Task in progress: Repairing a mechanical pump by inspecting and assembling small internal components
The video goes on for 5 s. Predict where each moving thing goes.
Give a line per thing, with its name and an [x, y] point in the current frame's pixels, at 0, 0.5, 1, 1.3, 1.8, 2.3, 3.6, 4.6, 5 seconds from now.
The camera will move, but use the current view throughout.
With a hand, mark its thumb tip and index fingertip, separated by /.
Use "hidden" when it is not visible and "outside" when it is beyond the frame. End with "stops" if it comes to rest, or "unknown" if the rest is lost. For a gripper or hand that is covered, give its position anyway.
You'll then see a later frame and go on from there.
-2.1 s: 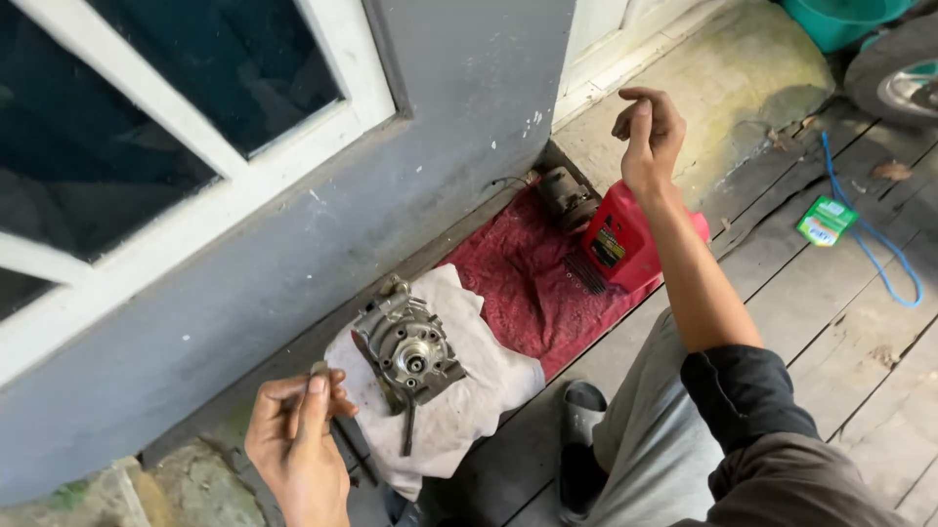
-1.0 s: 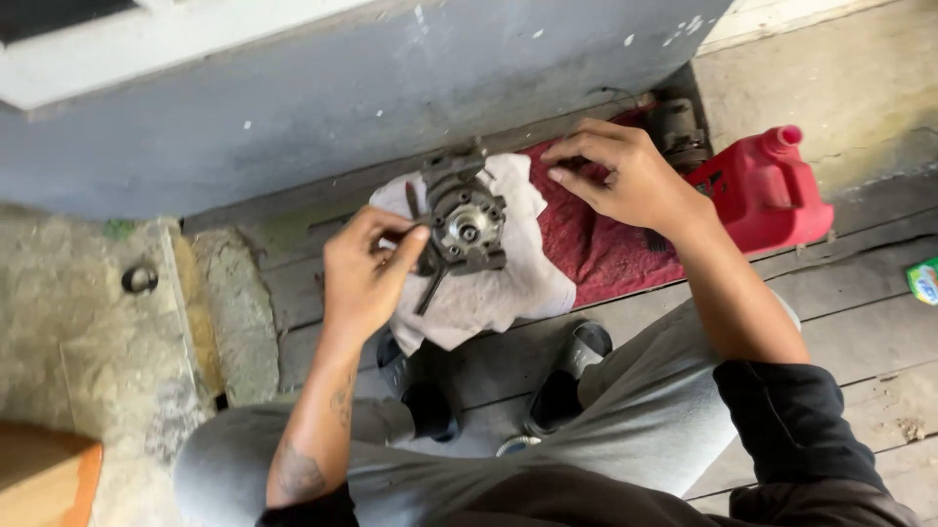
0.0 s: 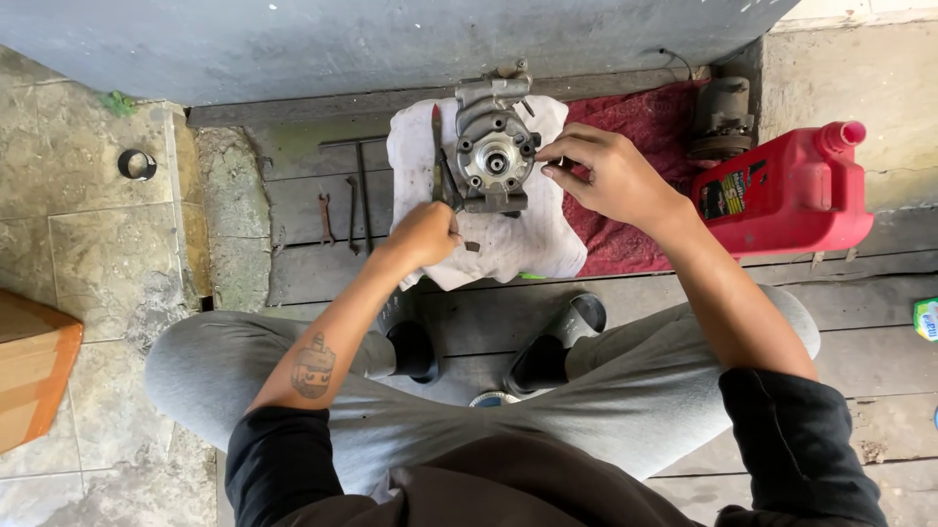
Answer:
small flat dark metal piece: [472, 246] [472, 246] [472, 246] [472, 246] [472, 246] [472, 246] [470, 253] [510, 179] [506, 179]
thin metal pin: [539, 160] [542, 163] [543, 164] [543, 163] [544, 162] [510, 190] [536, 152] [522, 176] [521, 178]
left hand: [456, 240]/[454, 239] [460, 198]/[465, 187] [465, 193]/[476, 184] [467, 190]/[474, 185] [462, 190]/[469, 186] [482, 195]/[485, 189] [458, 255]/[461, 250] [505, 189]/[502, 171] [505, 184]/[495, 153]
right hand: [549, 173]/[541, 161] [552, 172]/[544, 161] [555, 171]/[547, 160] [554, 171]/[546, 160] [555, 170]/[547, 159] [519, 197]/[519, 181] [543, 160]/[549, 147] [526, 182]/[525, 169] [525, 183]/[520, 164]

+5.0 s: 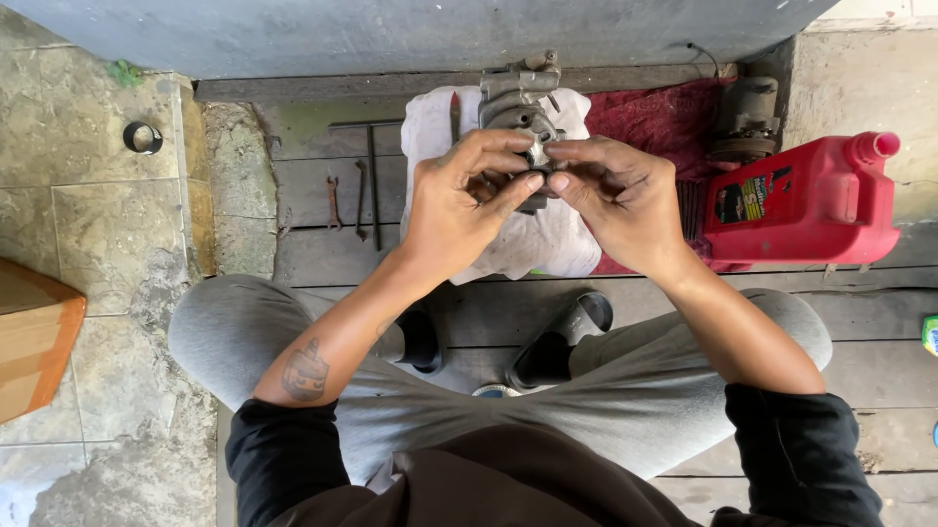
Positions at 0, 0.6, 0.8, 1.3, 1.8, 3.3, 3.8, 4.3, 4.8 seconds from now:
left hand: [536, 176]/[529, 143] [533, 173]/[527, 150] [534, 173]/[526, 149] [537, 179]/[530, 162] [536, 178]/[536, 177] [537, 186]/[539, 175] [535, 193]/[536, 184] [535, 190]/[535, 182] [528, 177]/[523, 175]
right hand: [555, 176]/[551, 155] [553, 177]/[553, 156] [550, 178]/[552, 157] [554, 169]/[554, 167] [548, 175]/[550, 169] [551, 187]/[563, 157] [554, 190]/[574, 159] [557, 191]/[581, 161] [570, 172]/[584, 146]

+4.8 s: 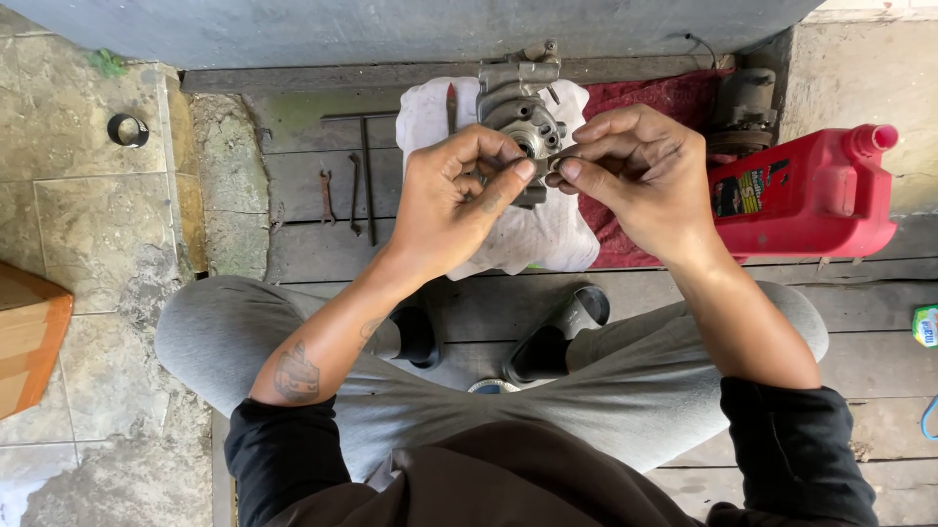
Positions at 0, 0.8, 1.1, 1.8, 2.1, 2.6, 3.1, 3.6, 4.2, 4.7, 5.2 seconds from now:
small flat dark metal piece: [531, 162] [543, 171] [531, 156] [539, 160] [543, 160] [543, 165] [549, 167] [547, 168] [545, 166] [549, 164] [543, 160]
thin metal pin: [561, 155] [556, 179] [553, 175] [558, 156] [556, 168] [556, 166] [561, 165] [561, 167] [563, 163] stops
left hand: [527, 168]/[521, 167] [537, 181]/[535, 178] [528, 161]/[531, 157] [536, 168]/[530, 165] [540, 168]/[535, 165] [539, 178]/[540, 165] [545, 181]/[549, 166] [542, 184]/[545, 168] [544, 179]/[544, 166] [546, 177]/[541, 161] [539, 172]/[534, 159]
right hand: [569, 164]/[583, 136] [551, 185]/[562, 159] [549, 183]/[549, 149] [562, 164]/[570, 138] [556, 182]/[555, 160] [557, 174]/[554, 159] [558, 170]/[566, 167] [560, 171]/[562, 166] [561, 170]/[555, 159] [561, 173]/[582, 143] [558, 174]/[572, 153]

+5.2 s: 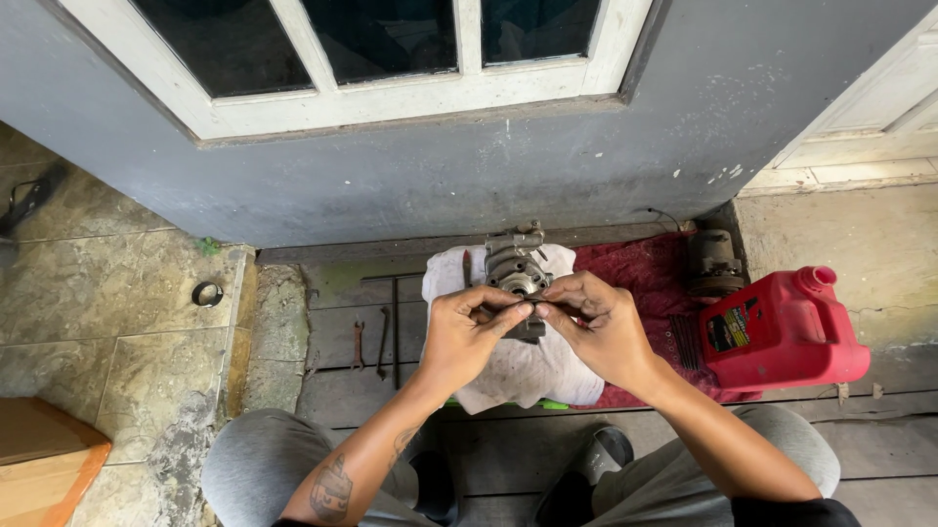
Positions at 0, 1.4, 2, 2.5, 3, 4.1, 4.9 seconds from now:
small flat dark metal piece: [528, 302] [526, 297] [517, 291] [522, 296] [503, 281] [531, 297] [497, 275]
thin metal pin: [538, 302] [538, 301] [535, 292] [536, 301] [557, 280] [545, 295] [550, 290]
left hand: [525, 310]/[521, 302] [525, 300]/[518, 296] [512, 296]/[507, 294] [522, 297]/[515, 295] [502, 288]/[498, 286] [528, 303]/[528, 288] [498, 282]/[496, 271]
right hand: [540, 311]/[548, 296] [536, 312]/[538, 282] [542, 299]/[561, 275] [535, 308]/[555, 293] [567, 284]/[585, 261] [547, 301]/[549, 290] [552, 298]/[556, 286]

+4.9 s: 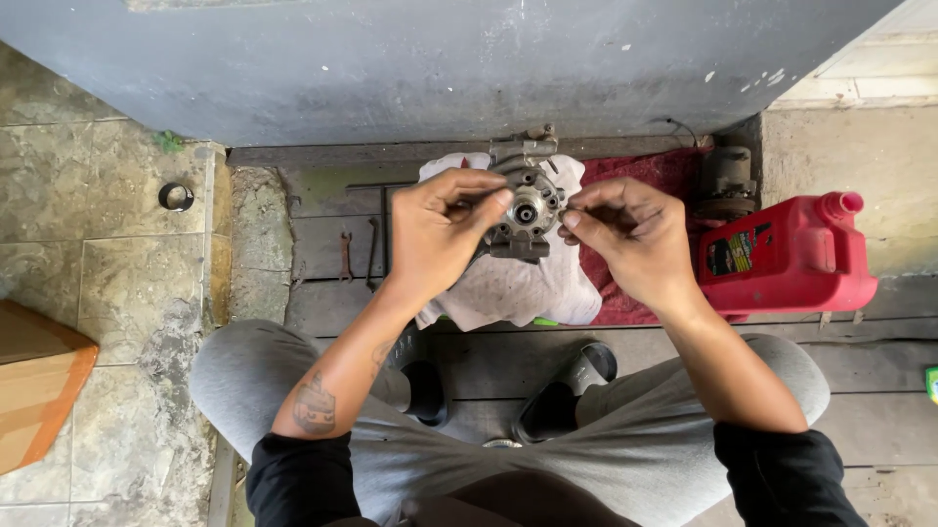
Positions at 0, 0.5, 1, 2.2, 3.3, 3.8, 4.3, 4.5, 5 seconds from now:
small flat dark metal piece: [506, 189] [538, 217] [526, 206] [513, 173] [487, 156] stops
left hand: [507, 197]/[505, 184] [531, 217]/[526, 202] [523, 212]/[520, 189] [505, 186]/[499, 167] [480, 163]/[468, 146] stops
right hand: [568, 219]/[573, 205] [552, 227]/[564, 209] [574, 213]/[575, 203] [708, 194]/[702, 185] [674, 268]/[677, 262] [673, 272]/[675, 265] [672, 271]/[676, 263] [671, 270]/[675, 263] [676, 254]/[678, 254]

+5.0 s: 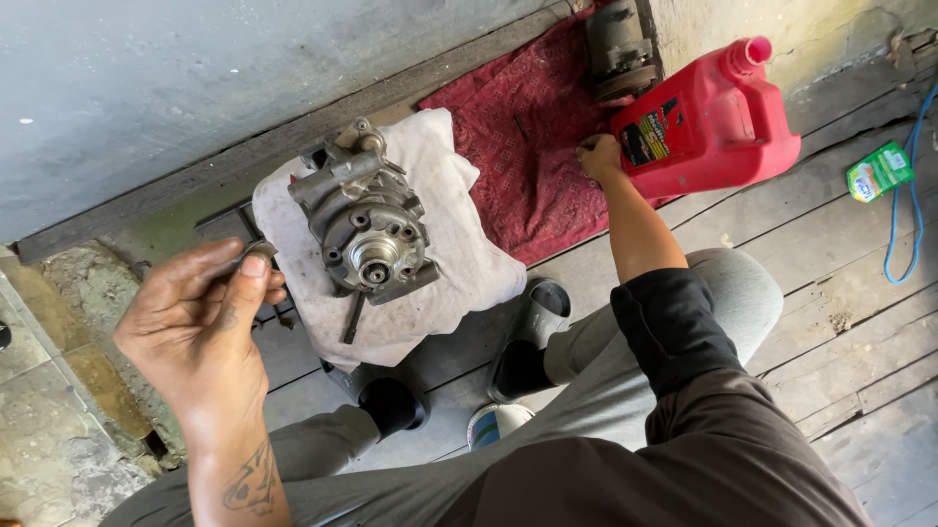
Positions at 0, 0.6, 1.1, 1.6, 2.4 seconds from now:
small flat dark metal piece: [259, 249] [258, 241] [255, 242] [261, 323] hidden
left hand: [254, 269]/[224, 250] [254, 260]/[224, 241] [261, 266]/[226, 235] [271, 334]/[245, 310] [319, 333]/[319, 320]
right hand: [581, 152]/[583, 148] [585, 141]/[587, 135] [588, 38]/[587, 36] [530, 145]/[523, 138] [455, 240]/[437, 229]

